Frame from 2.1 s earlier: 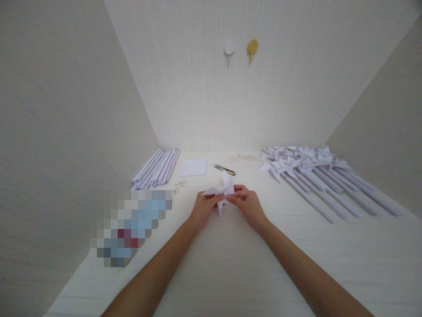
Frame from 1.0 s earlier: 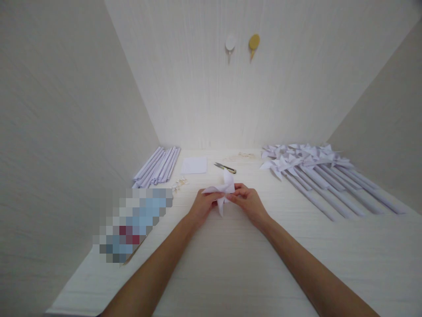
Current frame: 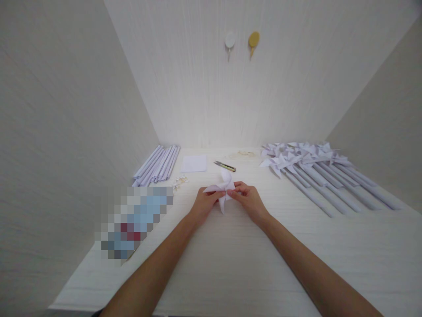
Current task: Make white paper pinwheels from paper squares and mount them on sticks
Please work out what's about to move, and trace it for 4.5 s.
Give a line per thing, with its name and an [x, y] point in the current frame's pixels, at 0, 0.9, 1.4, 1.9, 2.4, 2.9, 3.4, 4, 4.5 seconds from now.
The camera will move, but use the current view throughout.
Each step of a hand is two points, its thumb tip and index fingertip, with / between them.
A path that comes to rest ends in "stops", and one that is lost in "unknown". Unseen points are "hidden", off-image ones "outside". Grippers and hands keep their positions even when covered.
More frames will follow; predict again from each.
white paper pinwheel: [224, 188] [223, 188] [227, 192] [229, 193] [229, 194] [229, 195] [230, 195] stops
left hand: [226, 193]/[226, 191] [226, 192]/[226, 191] [228, 196]/[228, 197] [227, 197]/[225, 203] [227, 197]/[225, 203] [226, 198]/[223, 203] [227, 197]/[226, 203] [227, 200]/[229, 203] [227, 197]/[228, 200]
right hand: [227, 191]/[227, 194] [227, 190]/[228, 194] [232, 190]/[241, 181] [235, 191]/[235, 188] [235, 191]/[236, 194] [235, 192]/[236, 196] [232, 194]/[238, 177] [231, 199]/[235, 180] [231, 194]/[239, 179]

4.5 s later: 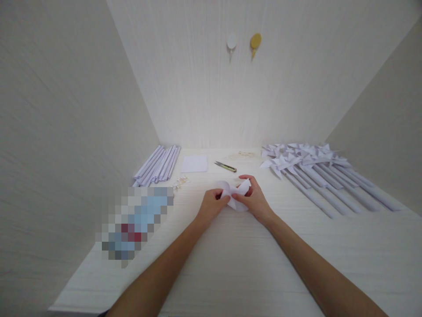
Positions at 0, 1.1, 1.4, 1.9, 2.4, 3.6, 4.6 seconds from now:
white paper pinwheel: [233, 194] [237, 199] [234, 222] [225, 225] [228, 220] [222, 182] [223, 183]
small pale fastener: hidden hidden hidden [186, 180] [205, 174] [227, 187] [228, 188]
left hand: [228, 197]/[230, 200] [232, 202]/[234, 200] [229, 220]/[233, 215] [220, 221]/[225, 221] [224, 217]/[226, 214] [219, 187]/[218, 194] [221, 189]/[219, 195]
right hand: [232, 195]/[240, 179] [232, 176]/[233, 184] [198, 182]/[196, 183] [189, 182]/[188, 183] [206, 175]/[204, 174] [230, 187]/[230, 192] [230, 188]/[230, 195]

